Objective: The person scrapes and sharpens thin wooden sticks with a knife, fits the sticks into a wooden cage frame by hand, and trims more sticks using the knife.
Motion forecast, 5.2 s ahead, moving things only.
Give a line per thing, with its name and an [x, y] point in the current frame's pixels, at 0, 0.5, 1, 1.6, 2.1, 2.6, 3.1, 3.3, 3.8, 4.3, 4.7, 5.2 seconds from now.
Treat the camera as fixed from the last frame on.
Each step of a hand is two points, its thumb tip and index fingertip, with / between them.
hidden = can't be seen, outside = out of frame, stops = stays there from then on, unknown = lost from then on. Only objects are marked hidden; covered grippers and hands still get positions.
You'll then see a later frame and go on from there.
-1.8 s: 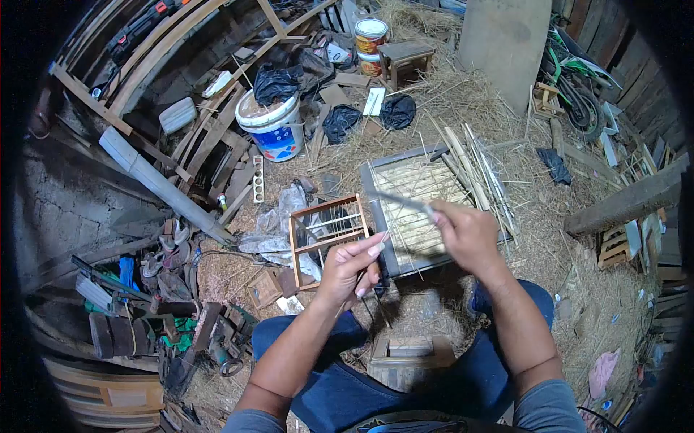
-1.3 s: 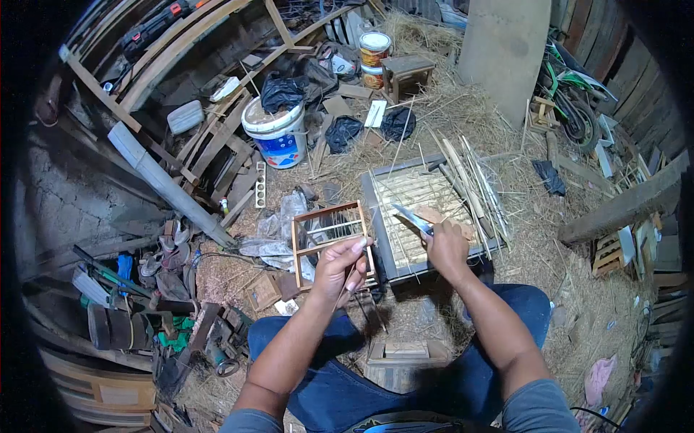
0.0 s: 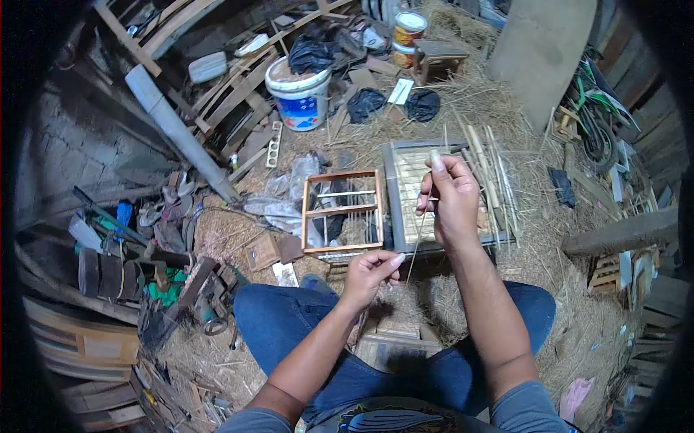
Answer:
thin wooden stick: [421, 227] [343, 206] [375, 212] [357, 181] [509, 121] [498, 98] [492, 86] [497, 94] [494, 151] [487, 204] [482, 199] [480, 197]
wooden cage frame: [342, 214] [342, 214] [344, 214] [306, 204] [382, 214] [426, 210] [423, 202] [431, 202] [438, 200] [432, 187] [424, 184] [423, 183]
left hand: [396, 257]/[401, 259] [315, 220]/[319, 226] [306, 227]/[305, 227] [251, 225]/[239, 207] [245, 189]/[263, 162] [358, 140]/[350, 142] [364, 136]/[332, 124] [389, 127]/[358, 92] [430, 118]/[434, 97] [432, 133]/[438, 95] [429, 125]/[436, 90] [427, 124]/[435, 91]
right hand: [436, 159]/[429, 163] [342, 192]/[343, 195] [379, 215]/[385, 222] [358, 179]/[365, 186] [475, 82]/[474, 145] [497, 94]/[496, 128] [495, 97]/[489, 122] [496, 97]/[491, 121] [560, 133]/[554, 147] [499, 225]/[501, 224] [489, 217]/[489, 221] [488, 209]/[486, 215]

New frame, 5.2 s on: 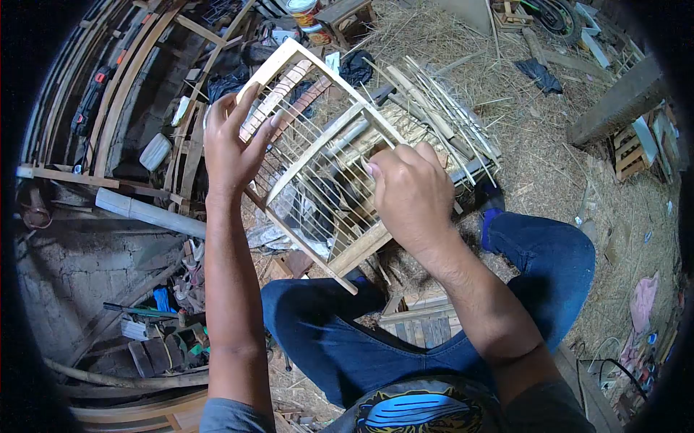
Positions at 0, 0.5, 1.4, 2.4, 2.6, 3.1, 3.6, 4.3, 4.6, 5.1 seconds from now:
thin wooden stick: [360, 157] [360, 154] [359, 151] [360, 150] [361, 149] [354, 142] [348, 150] [352, 148] stops
right hand: [378, 165]/[383, 172] [380, 165]/[385, 172] [379, 164]/[382, 165] [381, 162]/[385, 167] [380, 162]/[385, 167] [369, 153]/[376, 153] [374, 164]/[377, 153] [372, 160]/[378, 158] [368, 158]/[380, 159] [367, 155]/[377, 155]

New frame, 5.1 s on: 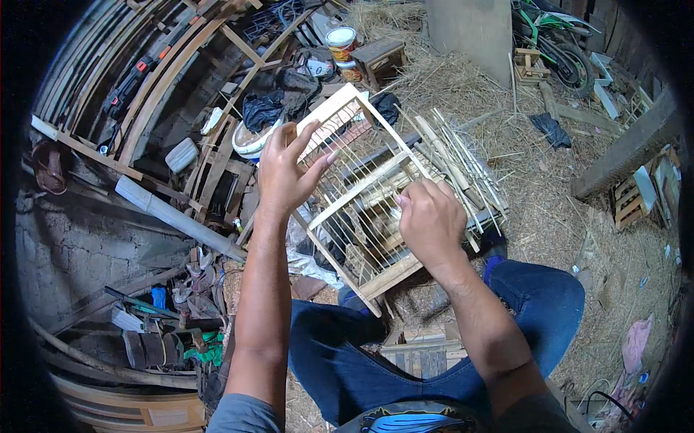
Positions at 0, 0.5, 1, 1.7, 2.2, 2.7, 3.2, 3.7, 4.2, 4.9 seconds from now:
thin wooden stick: [390, 191] [394, 192] [391, 187] [389, 185] [391, 187] [391, 188] [417, 218] [422, 222] stops
right hand: [401, 200]/[409, 200] [408, 203]/[413, 206] [403, 199]/[411, 200] [403, 198]/[412, 200] [408, 201]/[414, 202] [407, 200]/[413, 203] [454, 225]/[461, 226] [463, 271]/[467, 272] [458, 266]/[459, 268] [459, 269]/[463, 274]

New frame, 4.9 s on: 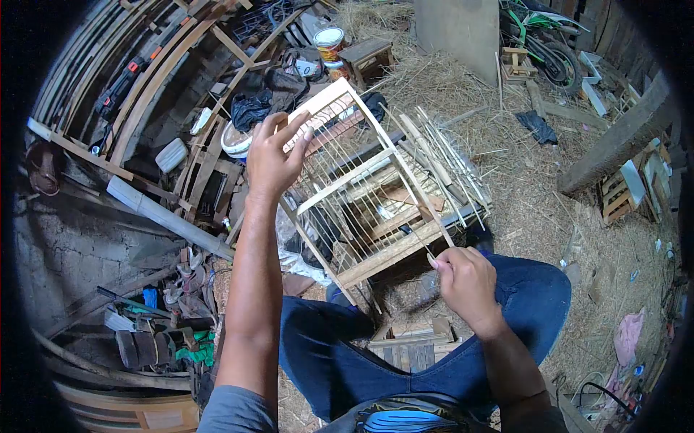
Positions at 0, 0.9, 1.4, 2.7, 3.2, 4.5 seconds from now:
thin wooden stick: [402, 218] [372, 180] [378, 190] [368, 240] [329, 241] [312, 258]
wooden cage frame: [354, 189] [352, 190] [350, 188] [280, 200] [234, 215] [298, 224]
left hand: [307, 135]/[305, 115] [309, 138]/[306, 115] [306, 133]/[304, 112] [193, 150]/[183, 147] [211, 220]/[198, 220] [306, 250]/[296, 247]
right hand: [440, 260]/[444, 264] [383, 189]/[389, 188] [392, 200]/[400, 199] [382, 258]/[390, 257] [332, 250]/[338, 247] [299, 235]/[307, 237]

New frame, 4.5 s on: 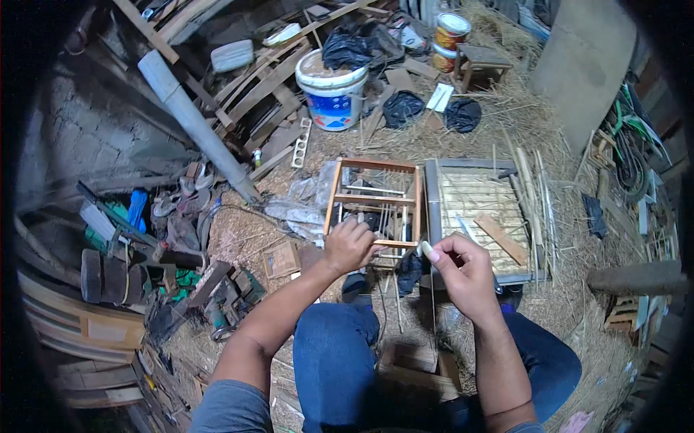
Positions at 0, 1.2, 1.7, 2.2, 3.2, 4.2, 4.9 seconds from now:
knife with black handle: [467, 229] [470, 239] [473, 237] [475, 266] [464, 259] [456, 263] [448, 264]
thin wooden stick: [433, 287] [427, 256] [492, 270] [504, 277] [490, 311] [490, 300] [478, 323]
left hand: [380, 247]/[370, 240] [427, 240]/[433, 239] [496, 268]/[499, 251] [510, 270]/[513, 242] [512, 267]/[518, 252] [508, 266]/[514, 252] [506, 263]/[515, 246]
right hand: [429, 252]/[433, 256] [462, 245]/[471, 244] [495, 255]/[504, 256] [543, 278]/[549, 262] [543, 266]/[546, 245] stops

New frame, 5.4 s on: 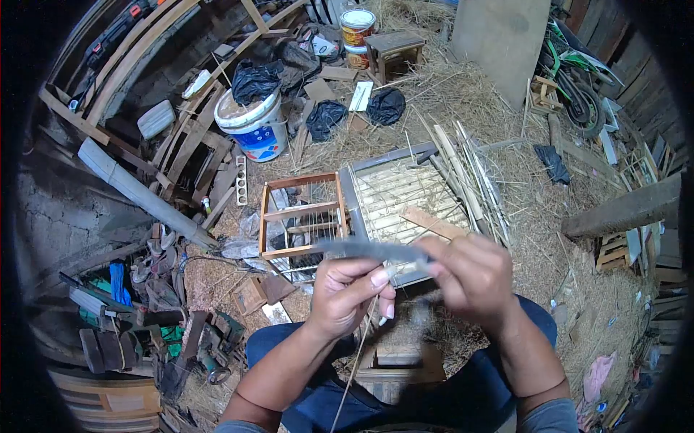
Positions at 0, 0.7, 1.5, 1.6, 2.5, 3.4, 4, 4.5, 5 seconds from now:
knife with black handle: [396, 253] [397, 252] [394, 254] [393, 256] [397, 231] [423, 231] [417, 241] [428, 229] [422, 235]
thin wooden stick: [362, 341] [359, 343] [353, 346] [351, 345] [359, 325] [370, 321] [368, 332] [369, 345] [363, 342]
left hand: [382, 281]/[397, 252] [378, 268]/[393, 248] [376, 272]/[391, 250] [376, 274]/[391, 249] [368, 236]/[378, 220] [400, 255]/[403, 239] [403, 256]/[405, 239] [401, 264]/[406, 238] [399, 263]/[405, 245]
right hand: [425, 265]/[421, 248] [427, 263]/[422, 244] [429, 264]/[420, 246] [431, 262]/[421, 246] [425, 248]/[421, 226] [445, 248]/[444, 224] [438, 263]/[435, 240] [449, 247]/[448, 224] [446, 254]/[441, 231]

